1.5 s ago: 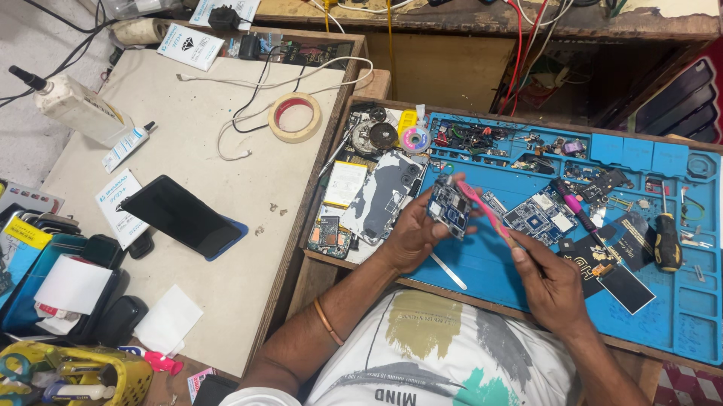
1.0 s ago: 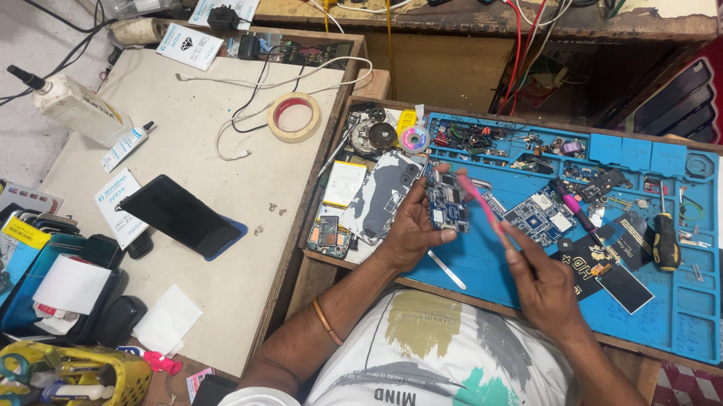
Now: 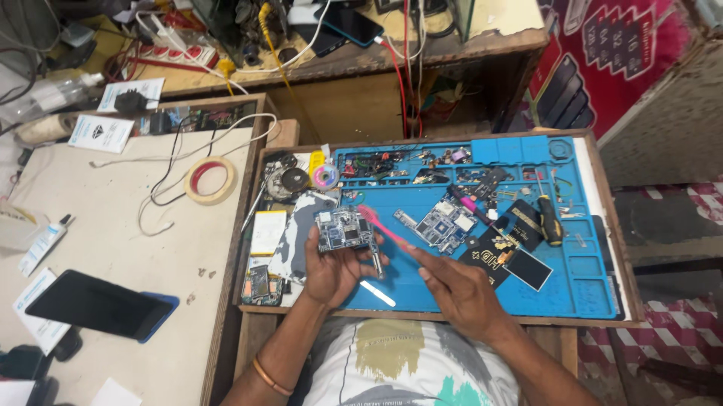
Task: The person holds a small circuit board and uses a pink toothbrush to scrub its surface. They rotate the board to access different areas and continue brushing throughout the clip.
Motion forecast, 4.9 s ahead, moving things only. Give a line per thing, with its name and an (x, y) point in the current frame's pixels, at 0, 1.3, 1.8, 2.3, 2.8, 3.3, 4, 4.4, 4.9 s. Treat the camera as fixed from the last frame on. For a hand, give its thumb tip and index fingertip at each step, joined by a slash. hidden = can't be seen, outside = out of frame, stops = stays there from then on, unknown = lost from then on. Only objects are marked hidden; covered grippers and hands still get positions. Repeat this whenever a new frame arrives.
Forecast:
small blue circuit board: (345, 230) (355, 235) (357, 230) (366, 236) (369, 241) (339, 226) (343, 230) (370, 248) (340, 225)
pink toothbrush: (398, 240) (395, 251) (395, 258) (397, 256) (399, 250) (402, 253) (412, 247) (403, 251) (400, 260)
left hand: (311, 226)/(370, 223) (357, 257)/(356, 208) (368, 254)/(354, 204) (377, 265)/(360, 208) (377, 268)/(362, 210) (348, 247)/(335, 200) (346, 251)/(340, 199) (367, 271)/(372, 214) (333, 242)/(344, 200)
right hand: (424, 274)/(413, 245) (414, 271)/(406, 252) (420, 277)/(412, 256) (420, 275)/(413, 256) (421, 271)/(414, 250) (425, 274)/(418, 255) (430, 267)/(423, 247) (426, 274)/(419, 253) (423, 281)/(416, 259)

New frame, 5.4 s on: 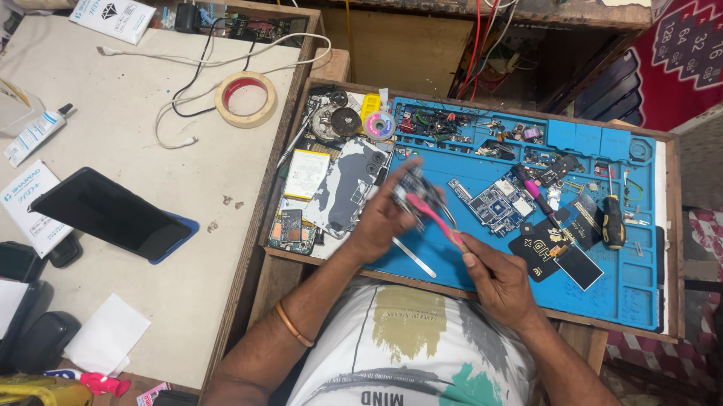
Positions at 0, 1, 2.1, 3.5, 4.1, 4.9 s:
small blue circuit board: (416, 196) (401, 182) (412, 192) (407, 190) (382, 168) (402, 184)
pink toothbrush: (446, 230) (452, 223) (459, 214) (458, 213) (471, 211) (455, 216)
left hand: (411, 221)/(419, 161) (396, 200)/(400, 148) (416, 222)/(414, 153) (395, 209)/(408, 149) (375, 184)/(380, 138) (399, 204)/(399, 145)
right hand: (468, 257)/(462, 233) (473, 249)/(468, 226) (474, 246)/(472, 217) (473, 244)/(473, 214) (487, 241)/(485, 214) (473, 245)/(468, 220)

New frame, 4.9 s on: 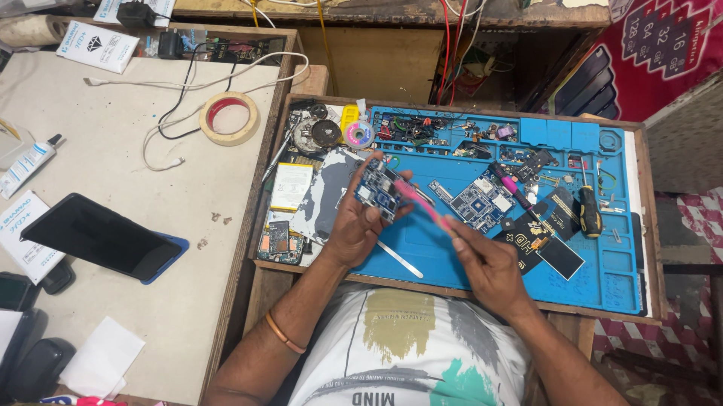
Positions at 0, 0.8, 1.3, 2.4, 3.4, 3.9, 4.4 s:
small blue circuit board: (381, 191) (380, 184) (388, 190) (403, 200) (384, 194) (380, 187) (382, 194)
pink toothbrush: (437, 218) (425, 231) (425, 228) (423, 233) (436, 214) (422, 230) (439, 213)
left hand: (377, 210)/(376, 153) (369, 204)/(374, 153) (381, 217)/(383, 156) (398, 230)/(399, 163) (372, 214)/(385, 160) (377, 212)/(374, 155) (375, 217)/(379, 156)
right hand: (456, 245)/(449, 221) (450, 257)/(441, 233) (451, 254)/(442, 230) (446, 257)/(438, 231) (454, 241)/(449, 214) (446, 256)/(439, 230) (456, 240)/(451, 214)

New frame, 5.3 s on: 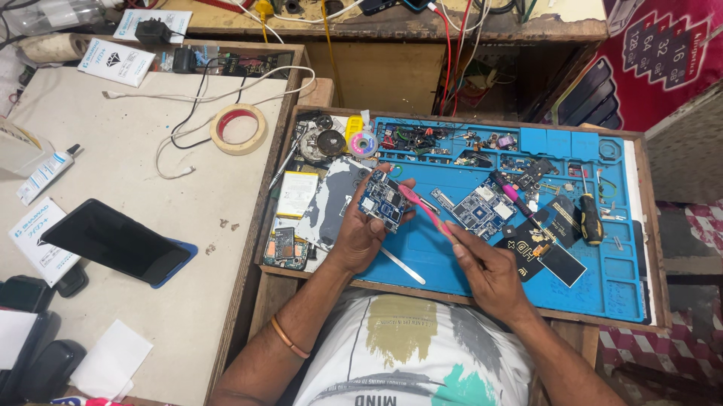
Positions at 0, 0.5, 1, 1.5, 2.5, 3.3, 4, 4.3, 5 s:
small blue circuit board: (385, 201) (398, 212) (404, 221) (404, 222) (396, 208) (386, 198) (383, 193) (380, 189) (403, 209)
pink toothbrush: (437, 221) (438, 221) (438, 222) (432, 227) (439, 223) (437, 224) (433, 227) (430, 235) (431, 237)
left hand: (380, 224)/(387, 167) (383, 231)/(409, 183) (392, 242)/(418, 193) (398, 249)/(418, 193) (369, 214)/(406, 186) (379, 212)/(397, 180) (394, 216)/(381, 169) (391, 212)/(378, 166) (389, 226)/(414, 191)

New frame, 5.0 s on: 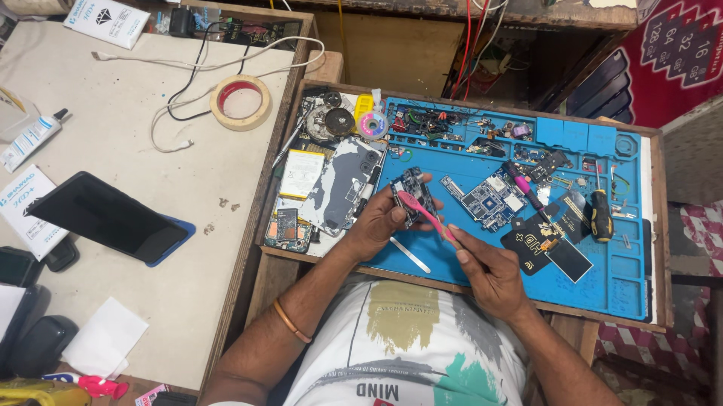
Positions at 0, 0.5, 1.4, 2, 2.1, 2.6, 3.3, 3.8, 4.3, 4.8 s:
small blue circuit board: (413, 196) (419, 204) (416, 201) (401, 188) (410, 194) (393, 179) (396, 182) (395, 176) (391, 177) (410, 196)
pink toothbrush: (439, 227) (447, 215) (449, 209) (445, 210) (446, 208) (448, 211) (451, 209) (433, 224) stops
left hand: (399, 212)/(425, 177) (413, 218)/(431, 183) (419, 228)/(422, 173) (386, 200)/(413, 164) (390, 207)/(420, 174) (379, 191)/(405, 160) (377, 192)/(408, 161) (389, 197)/(403, 157) (379, 192)/(401, 158) (388, 211)/(424, 182)
right hand: (460, 254)/(455, 228) (464, 245)/(460, 220) (464, 236)/(461, 211) (461, 240)/(458, 214) (463, 239)/(460, 212) (460, 240)/(459, 211) (466, 237)/(463, 210) (452, 254)/(449, 225) stops

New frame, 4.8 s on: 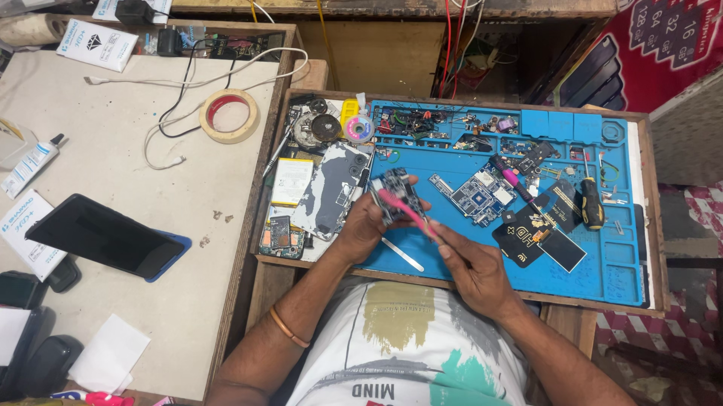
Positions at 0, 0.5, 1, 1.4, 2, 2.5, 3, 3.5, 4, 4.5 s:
small blue circuit board: (396, 196) (403, 201) (400, 202) (373, 178) (376, 184) (389, 182) (392, 194) (414, 210) (419, 218) (426, 218)
pink toothbrush: (420, 222) (425, 217) (437, 207) (424, 216) (437, 207) (429, 216) (449, 219) (440, 229) (460, 212) (469, 188)
left hand: (374, 213)/(411, 181) (398, 225)/(412, 177) (397, 225)/(407, 174) (349, 186)/(391, 161) (345, 178)/(399, 176) (359, 179)/(393, 180) (384, 200)/(383, 162) (411, 240)/(409, 178) (408, 229)/(404, 183) (425, 243)/(418, 191)
right hand: (443, 248)/(436, 222) (444, 246)/(439, 219) (451, 234)/(447, 208) (442, 245)/(439, 216) (453, 238)/(451, 210) (450, 242)/(444, 217) (476, 229)/(476, 217) (468, 236)/(472, 228) (485, 221)/(491, 216) (484, 214)/(488, 203)

